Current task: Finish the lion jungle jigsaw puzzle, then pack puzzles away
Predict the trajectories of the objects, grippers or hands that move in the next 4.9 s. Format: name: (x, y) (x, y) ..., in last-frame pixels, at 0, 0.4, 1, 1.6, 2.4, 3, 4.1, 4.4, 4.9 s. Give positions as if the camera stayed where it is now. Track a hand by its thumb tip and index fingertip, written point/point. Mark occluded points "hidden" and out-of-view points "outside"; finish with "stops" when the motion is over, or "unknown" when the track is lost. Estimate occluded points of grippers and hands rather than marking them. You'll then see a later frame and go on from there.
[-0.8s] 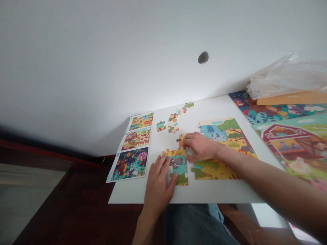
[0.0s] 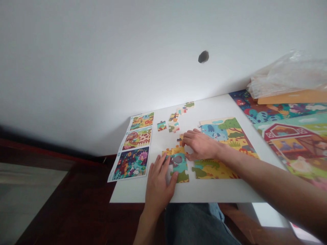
hippo head puzzle piece: (180, 158) (180, 157) (187, 154) stops
green bush puzzle piece: (182, 175) (182, 173) (181, 173) (179, 175) (179, 175) (179, 173) (184, 168) (190, 170) (188, 170)
hippo body puzzle piece: (168, 156) (166, 155) (164, 156) hidden hidden (161, 160) stops
left hand: (174, 172)/(171, 157) (174, 171)/(170, 156) (172, 170)/(170, 155) (182, 164)/(184, 153) (180, 162)/(187, 155) (182, 184)/(181, 170) (177, 181)/(186, 174) (185, 181)/(193, 172) (183, 179)/(193, 171)
right hand: (187, 156)/(184, 147) (185, 155)/(182, 146) (195, 153)/(195, 146) (194, 150)/(195, 145) (192, 146)/(194, 142) (191, 144)/(191, 142) stops

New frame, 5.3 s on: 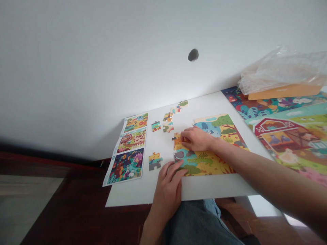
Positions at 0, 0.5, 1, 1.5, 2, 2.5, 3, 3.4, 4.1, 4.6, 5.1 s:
hippo body puzzle piece: (155, 161) (158, 161) (166, 158) (168, 154) stops
cream corner piece with foliage: (168, 127) (168, 127) (168, 127) (168, 127) (168, 127) (168, 127) (168, 127) (168, 127) (168, 129) (170, 134) (176, 138)
left hand: (179, 179)/(187, 171) (161, 169)/(160, 159) (165, 166)/(170, 157) (164, 157)/(168, 149) (169, 158)/(170, 149) (172, 158)/(174, 151) (170, 158)/(175, 153) (170, 159)/(176, 153) (171, 129)/(171, 122) (170, 126)/(170, 119) (179, 131)/(179, 125)
right hand: (185, 143)/(184, 142) (185, 142)/(185, 142) (185, 142)/(184, 142) (185, 143)/(184, 142) (185, 142)/(184, 142) (185, 142)/(184, 142) (185, 142)/(184, 143) (185, 142)/(184, 142) (186, 137)/(186, 139) (187, 129)/(185, 129) (183, 133)/(180, 123)

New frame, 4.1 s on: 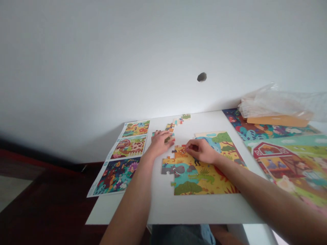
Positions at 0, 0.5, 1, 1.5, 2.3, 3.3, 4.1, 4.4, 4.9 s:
cream corner piece with foliage: (169, 139) (171, 145) (177, 150) (175, 155) (167, 181) (154, 184) (163, 178) (150, 166) (149, 154)
left hand: (173, 140)/(173, 132) (173, 137)/(173, 130) (183, 143)/(182, 136) (173, 147)/(174, 146) (170, 166)/(169, 168) (154, 185)/(152, 173) (160, 177)/(166, 167) (145, 164)/(153, 155) (159, 140)/(160, 132)
right hand: (188, 149)/(187, 151) (190, 142)/(188, 141) (186, 145)/(184, 135) (188, 145)/(187, 144) (189, 147)/(186, 146) stops

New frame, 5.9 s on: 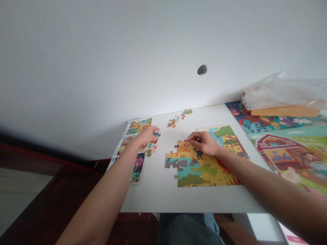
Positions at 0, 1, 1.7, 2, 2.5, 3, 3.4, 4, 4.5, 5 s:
teal crocodile corner piece: (156, 135) (162, 140) (171, 180) stops
giraffe puzzle piece: (172, 123) (172, 123) (172, 123) (172, 123) (172, 123) (172, 123) (173, 123) (172, 130) (172, 135) (170, 139)
left hand: (157, 138)/(160, 131) (163, 147)/(161, 138) (170, 185)/(174, 172) (170, 186)/(177, 175) (169, 187)/(176, 176) (155, 167)/(156, 157) (168, 130)/(171, 127) (171, 134)/(174, 129) (171, 138)/(174, 131) (171, 144)/(173, 137)
right hand: (191, 143)/(188, 144) (191, 143)/(189, 143) (191, 143)/(189, 144) (191, 143)/(189, 144) (191, 143)/(188, 144) (191, 150)/(187, 151) (191, 155)/(186, 154) (190, 152)/(186, 152) (189, 150)/(186, 149) (189, 150)/(186, 149)

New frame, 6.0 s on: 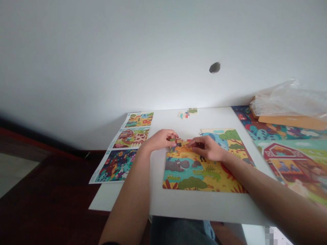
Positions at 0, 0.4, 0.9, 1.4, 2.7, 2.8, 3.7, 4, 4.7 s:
cream corner piece with foliage: hidden hidden hidden hidden (151, 147) (152, 147) (177, 133) (184, 132) (182, 132)
left hand: (177, 145)/(178, 140) (177, 144)/(180, 139) (175, 143)/(178, 137) (176, 146)/(178, 139) (154, 146)/(151, 146) (155, 147)/(153, 147) (176, 131)/(180, 130) (177, 132)/(184, 129) (179, 131)/(182, 131)
right hand: (192, 150)/(188, 149) (192, 150)/(188, 149) (192, 150)/(189, 149) (192, 151)/(188, 149) (192, 150)/(188, 149) (192, 150)/(188, 149) (210, 128)/(206, 127) (204, 130)/(201, 130) (204, 130)/(200, 130)

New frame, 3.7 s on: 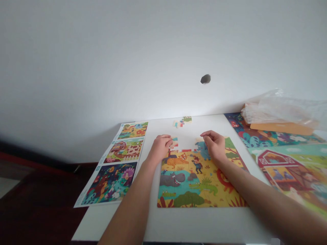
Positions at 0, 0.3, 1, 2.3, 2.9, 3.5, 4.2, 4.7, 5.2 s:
cream corner piece with foliage: (172, 144) (178, 142) (176, 142) (180, 144) (170, 142) (170, 143) (169, 145) stops
left hand: (171, 141)/(175, 140) (172, 142)/(179, 139) (174, 141)/(177, 141) (177, 144)/(182, 142) (162, 140)/(170, 140) (165, 147)/(173, 140) (163, 148)/(173, 142) stops
right hand: (204, 137)/(201, 136) (198, 140)/(195, 140) stops

